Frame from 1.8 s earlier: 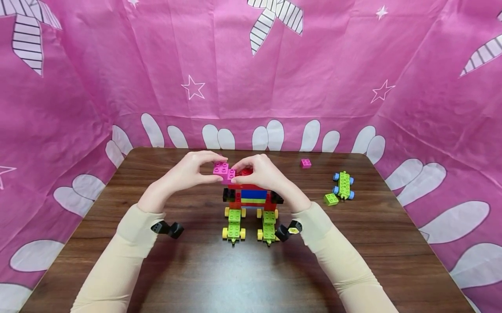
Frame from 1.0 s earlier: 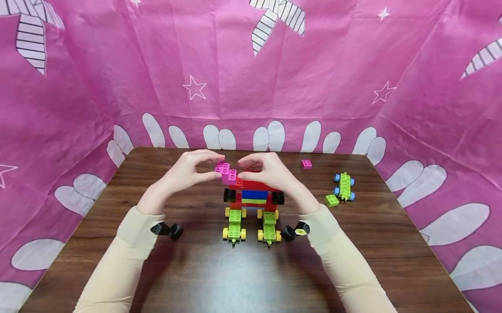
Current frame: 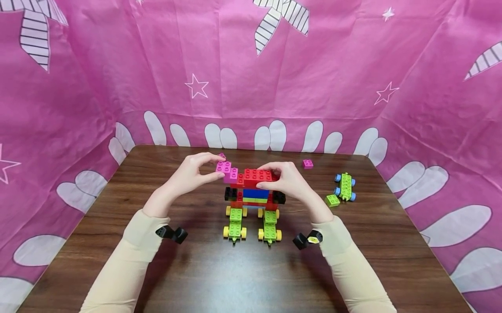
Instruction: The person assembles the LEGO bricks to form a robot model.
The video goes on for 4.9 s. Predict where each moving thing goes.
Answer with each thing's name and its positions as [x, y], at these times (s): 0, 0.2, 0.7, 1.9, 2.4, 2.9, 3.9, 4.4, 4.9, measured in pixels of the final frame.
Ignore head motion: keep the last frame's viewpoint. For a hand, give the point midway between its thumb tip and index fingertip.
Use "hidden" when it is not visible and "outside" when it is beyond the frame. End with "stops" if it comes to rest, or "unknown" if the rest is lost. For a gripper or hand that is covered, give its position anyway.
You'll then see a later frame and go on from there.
left hand: [227, 169] [228, 169] [232, 168] [232, 160] [222, 156] [222, 160] stops
right hand: [262, 179] [262, 178] [266, 177] [271, 176] stops

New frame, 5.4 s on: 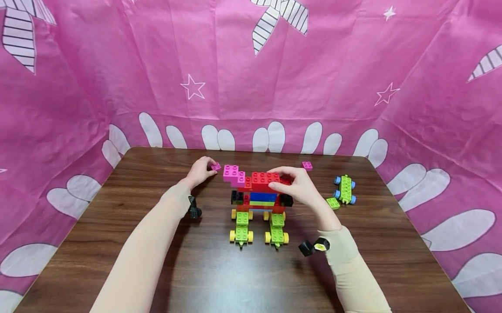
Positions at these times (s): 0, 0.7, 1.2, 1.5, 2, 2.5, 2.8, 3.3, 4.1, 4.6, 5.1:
pink square LEGO brick: [216, 166] [214, 167] [212, 163] [214, 156] [223, 143] [247, 147] [262, 153] [278, 165] [285, 170] [289, 172] [292, 175]
left hand: [219, 169] [217, 170] [214, 163] [216, 157] [226, 143] [251, 146] [265, 153] [282, 164] [288, 170] [291, 172] [292, 176]
right hand: [274, 179] [274, 179] [273, 180] [273, 180] [274, 177] [280, 166] [285, 161] [288, 163] [290, 171] [294, 172] [297, 175]

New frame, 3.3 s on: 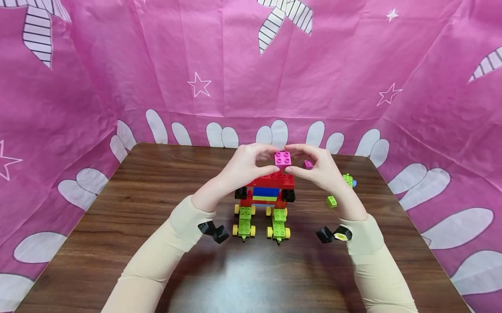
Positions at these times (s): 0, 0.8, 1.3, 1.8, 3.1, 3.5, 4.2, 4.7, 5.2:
pink square LEGO brick: [282, 160] [288, 166] [292, 167] [295, 171] [296, 175] stops
left hand: [286, 160] [291, 166] [294, 168] [295, 172] [292, 177] stops
right hand: [291, 159] [293, 167] [297, 168] [300, 171] [300, 176] stops

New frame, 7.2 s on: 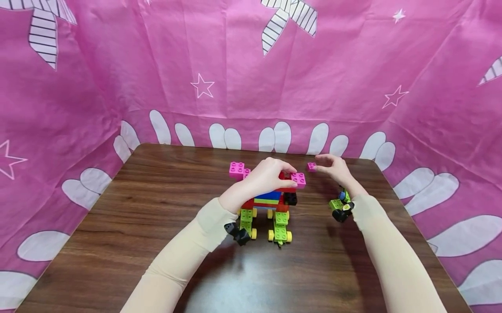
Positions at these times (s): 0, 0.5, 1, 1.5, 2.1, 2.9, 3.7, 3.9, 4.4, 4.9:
right hand: [322, 162] [320, 165] [319, 167] [317, 167] [318, 168] [317, 171] [317, 173] [316, 170] [315, 162] [315, 162]

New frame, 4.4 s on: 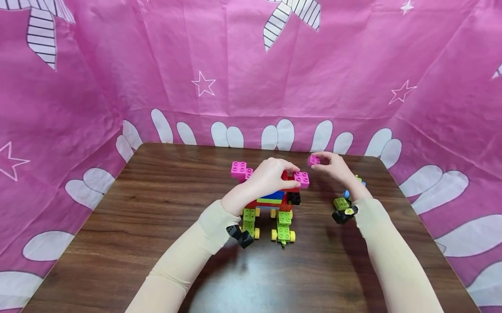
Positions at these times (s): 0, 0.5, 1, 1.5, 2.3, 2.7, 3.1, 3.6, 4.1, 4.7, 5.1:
pink square LEGO brick: [314, 161] [313, 161] [314, 161] [315, 167] [313, 172] stops
right hand: [319, 161] [318, 161] [319, 161] [320, 167] [316, 173] stops

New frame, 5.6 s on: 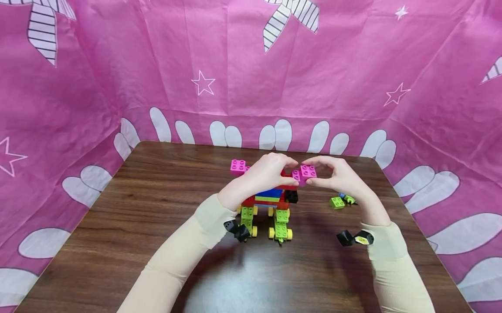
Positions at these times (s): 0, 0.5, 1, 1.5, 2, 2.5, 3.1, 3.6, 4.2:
multicolored LEGO robot model: [266, 200] [266, 200] [266, 200] [268, 199] [268, 198] [264, 198] [259, 197] [254, 196] [250, 196]
pink square LEGO brick: [298, 177] [298, 177] [298, 177] [298, 177] [298, 177] [293, 177] [288, 176] [282, 176] [278, 176]
pink square LEGO brick: [308, 173] [309, 172] [308, 172] [308, 172] [308, 172] [304, 172] [298, 170] [292, 170] [288, 170]
left hand: [304, 175] [281, 156] [254, 154] [249, 167] [247, 172] [243, 170] [237, 169] [231, 168] [226, 168]
right hand: [312, 173] [314, 173] [316, 174] [316, 174] [316, 174] [312, 174] [306, 172] [300, 172] [296, 171]

